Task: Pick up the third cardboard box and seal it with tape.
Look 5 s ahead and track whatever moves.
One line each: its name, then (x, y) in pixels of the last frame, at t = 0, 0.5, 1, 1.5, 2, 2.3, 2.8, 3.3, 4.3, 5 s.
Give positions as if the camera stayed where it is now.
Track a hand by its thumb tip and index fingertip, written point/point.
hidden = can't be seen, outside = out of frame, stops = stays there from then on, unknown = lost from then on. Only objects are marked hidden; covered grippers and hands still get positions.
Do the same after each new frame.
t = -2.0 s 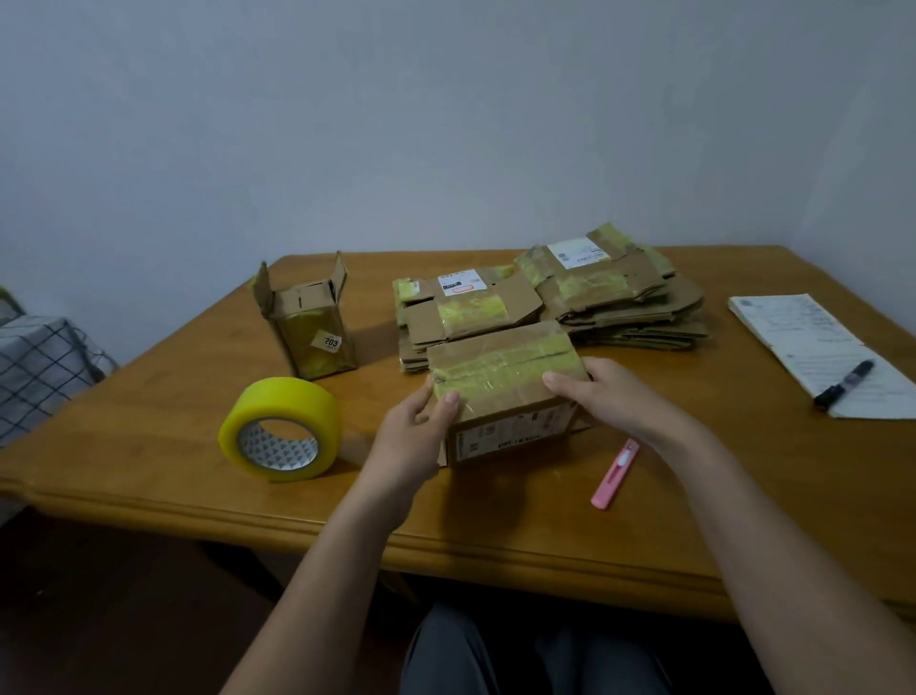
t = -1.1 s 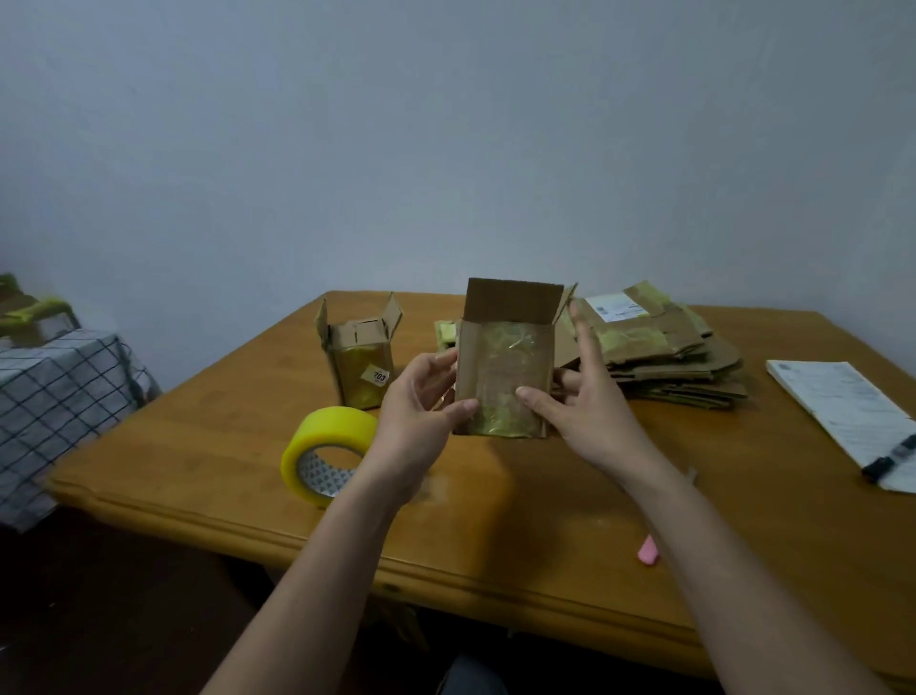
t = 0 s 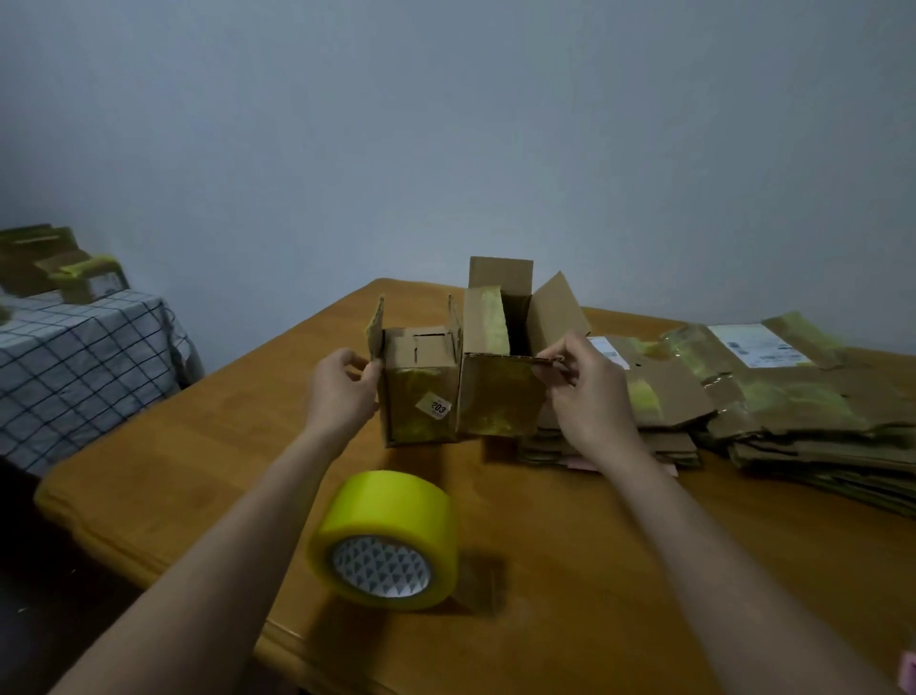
open brown cardboard box: (504, 365) (447, 361) stops
small cardboard box with 703 sticker: (419, 387) (362, 384) stops
cardboard box with red-stamped shipping label: (644, 380) (644, 380) (644, 380) (647, 388) (660, 389) (733, 392) outside hidden hidden hidden
left hand: (377, 354)/(372, 370) (310, 347)/(312, 363) (347, 320)/(348, 309) (565, 420)/(542, 387) (552, 422)/(527, 410) (582, 446)/(550, 429) (644, 472)/(594, 385) (637, 521)/(636, 434) (815, 534)/(812, 461) (773, 592)/(835, 625)
right hand: (539, 364)/(539, 366) (482, 358)/(473, 357) (589, 387)/(572, 360) (694, 435)/(705, 402) (704, 395)/(710, 385) (805, 373)/(801, 368) outside outside (911, 611)/outside outside/(904, 670)

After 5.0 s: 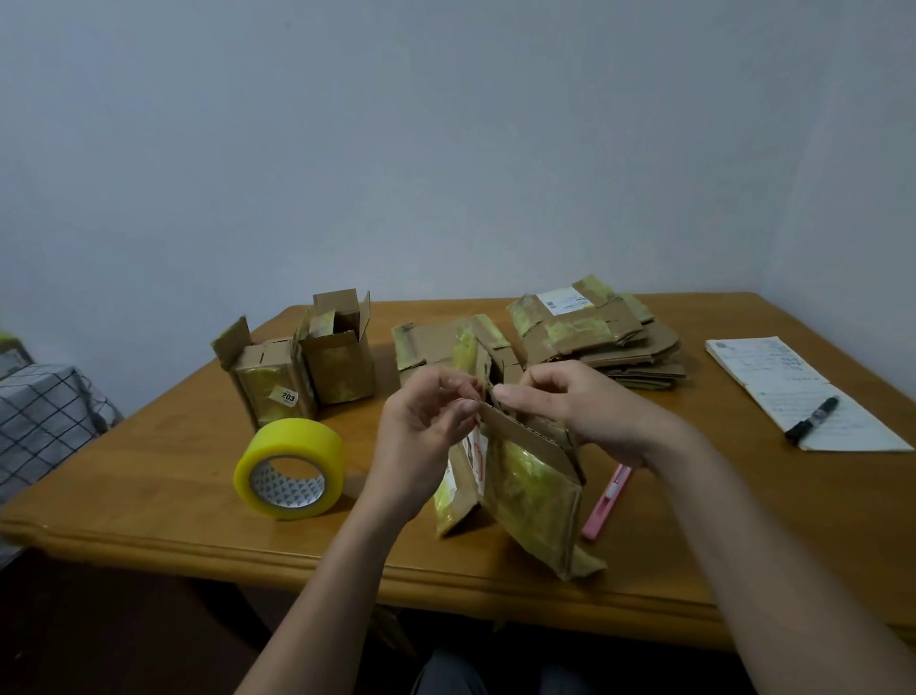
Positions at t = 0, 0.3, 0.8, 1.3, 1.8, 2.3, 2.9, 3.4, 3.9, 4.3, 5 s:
cardboard box with red-stamped shipping label: (512, 466) (493, 441) (490, 423) (504, 425) (504, 428) (490, 424) (498, 424) (484, 425) (491, 451) (494, 469) (494, 468)
left hand: (468, 404)/(475, 402) (413, 382)/(423, 382) (411, 380)/(418, 385) (450, 377)/(457, 379) (427, 387)/(387, 348) (449, 391)/(429, 329) (466, 411)/(449, 348) (464, 392)/(432, 337) (463, 421)/(429, 380) (470, 437)/(464, 400) (467, 443)/(458, 402)
right hand: (490, 383)/(512, 417) (567, 352)/(563, 378) (606, 360)/(585, 365) (527, 403)/(563, 327) (538, 383)/(562, 364) (529, 385)/(534, 332) (548, 382)/(538, 340) (543, 371)/(538, 331) (530, 375)/(502, 397) (499, 434)/(497, 411) (530, 419)/(526, 439)

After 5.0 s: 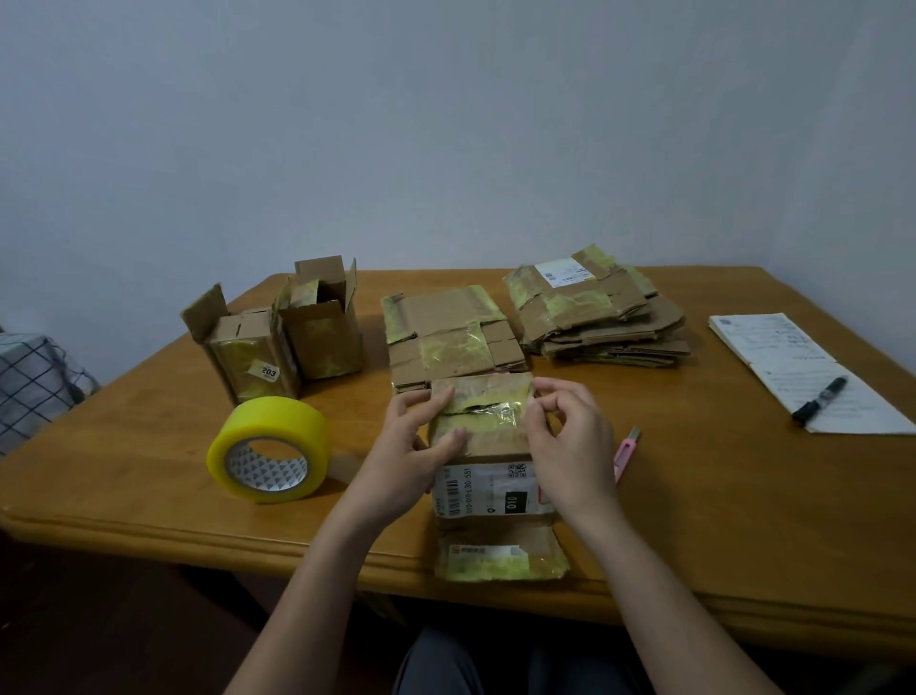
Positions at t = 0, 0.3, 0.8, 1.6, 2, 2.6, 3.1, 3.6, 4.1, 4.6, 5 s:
yellow tape roll: (268, 449) (268, 449) (268, 449) (268, 449) (268, 449) (268, 449) (268, 449) (268, 447) (271, 449) (267, 451) (198, 392)
left hand: (462, 424)/(452, 380) (463, 425)/(452, 379) (466, 424)/(460, 380) (450, 427)/(448, 377) (450, 425)/(455, 388) (382, 408)/(384, 377) (241, 460)/(192, 431) (247, 458)/(251, 450) (251, 465)/(248, 439) (243, 478)/(231, 434) (173, 427)/(177, 398)
right hand: (530, 400)/(525, 421) (493, 406)/(521, 411) (526, 407)/(536, 391) (518, 401)/(511, 393) (524, 397)/(515, 400) (549, 362)/(535, 340) (348, 462)/(340, 438) (369, 449)/(357, 444) (351, 484)/(369, 467) (371, 462)/(369, 474) (334, 403)/(336, 409)

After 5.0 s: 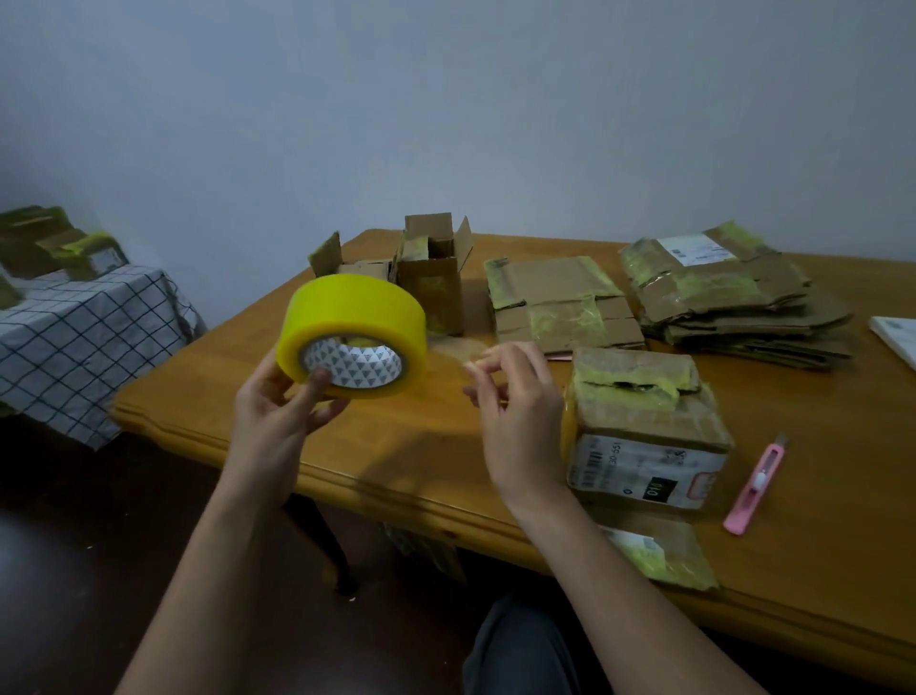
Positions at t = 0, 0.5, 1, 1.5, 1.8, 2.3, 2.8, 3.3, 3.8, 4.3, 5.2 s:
cardboard box with red-stamped shipping label: (644, 431) (644, 431) (644, 431) (644, 431) (644, 431) (644, 431) (644, 431) (644, 431) (634, 437) (632, 434) (609, 421)
yellow tape roll: (353, 335) (456, 309) (613, 301) (629, 324) (627, 324) (637, 328) (632, 331) (635, 330) (637, 331) (617, 327) (506, 385)
left hand: (322, 366)/(323, 339) (415, 341)/(413, 312) (564, 336)/(532, 285) (577, 348)/(553, 283) (573, 348)/(552, 283) (579, 346)/(572, 278) (578, 351)/(567, 289) (588, 349)/(572, 296) (596, 365)/(587, 332) (568, 358)/(558, 320) (465, 399)/(447, 347)
right hand: (473, 363)/(476, 369) (599, 351)/(629, 324) (827, 335)/(846, 329) (763, 387)/(772, 374) (754, 389)/(775, 363) (832, 416)/(803, 413) (739, 385)/(731, 404) (695, 412)/(694, 430) (721, 431)/(712, 383) (676, 424)/(675, 359) (594, 421)/(626, 345)

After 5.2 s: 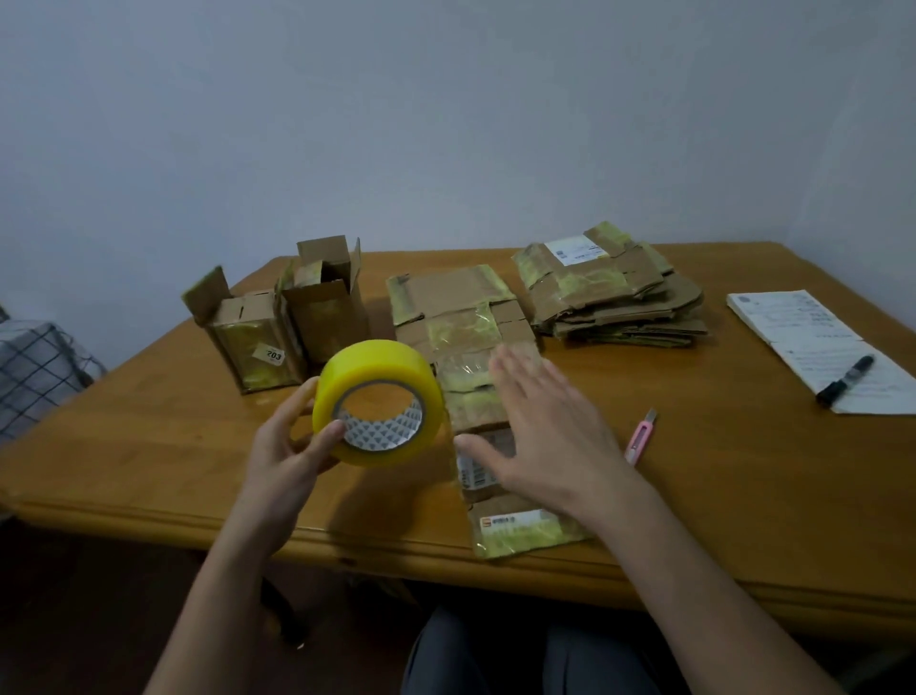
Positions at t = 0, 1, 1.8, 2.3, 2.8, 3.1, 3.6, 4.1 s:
cardboard box with red-stamped shipping label: (487, 423) (510, 399) stops
yellow tape roll: (378, 403) (406, 460) (425, 477) (431, 468) stops
pink utility knife: (640, 440) (640, 440) (640, 440) (640, 440) (640, 440) (640, 440) (634, 464) (666, 367)
left hand: (341, 423)/(326, 372) (408, 405)/(404, 403) (455, 398)/(438, 412) (462, 401)/(455, 410) (455, 397)/(453, 401) (460, 398)/(456, 407) (455, 402)/(463, 405) (454, 402)/(463, 404)
right hand: (458, 426)/(492, 349) (484, 417)/(472, 370) (478, 386)/(490, 370) (473, 394)/(486, 370) (577, 371)/(570, 345) (646, 457)/(603, 426) (658, 453)/(634, 437) (589, 362)/(598, 353)

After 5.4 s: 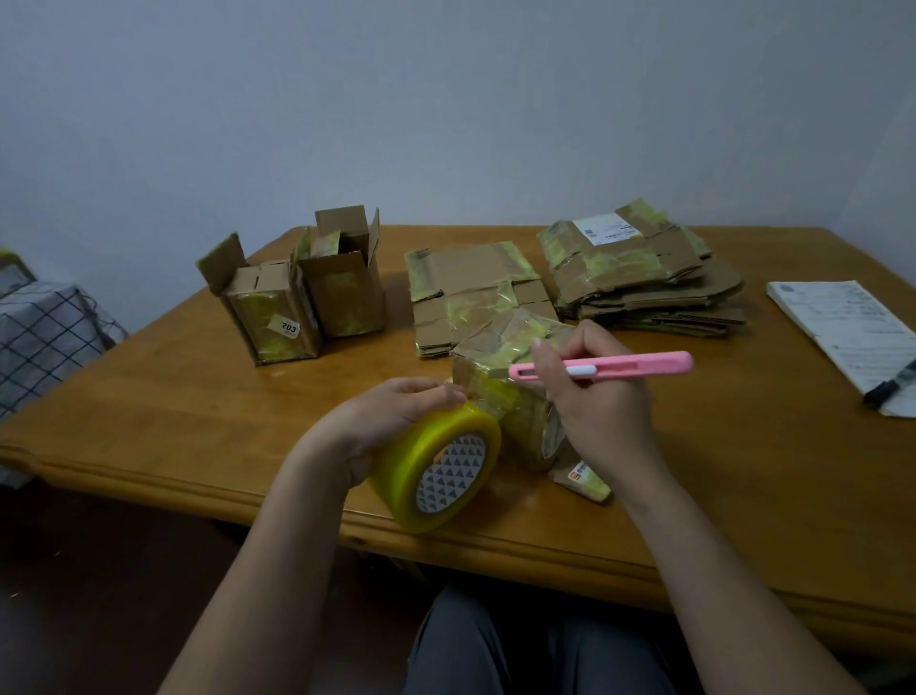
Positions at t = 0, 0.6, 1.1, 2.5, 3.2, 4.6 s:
yellow tape roll: (437, 463) (434, 465) (428, 466) (427, 480) (280, 450) (281, 426)
pink utility knife: (601, 367) (564, 381) (725, 388) (649, 452) stops
left hand: (461, 395)/(468, 394) (456, 395)/(470, 392) (445, 397)/(458, 394) (439, 411)/(432, 364) (277, 450)/(259, 390) (462, 399)/(511, 362)
right hand: (535, 342)/(552, 372) (508, 373)/(522, 393) (645, 337)/(645, 335) (469, 393)/(478, 413) (392, 389)/(410, 412) (539, 387)/(527, 371)

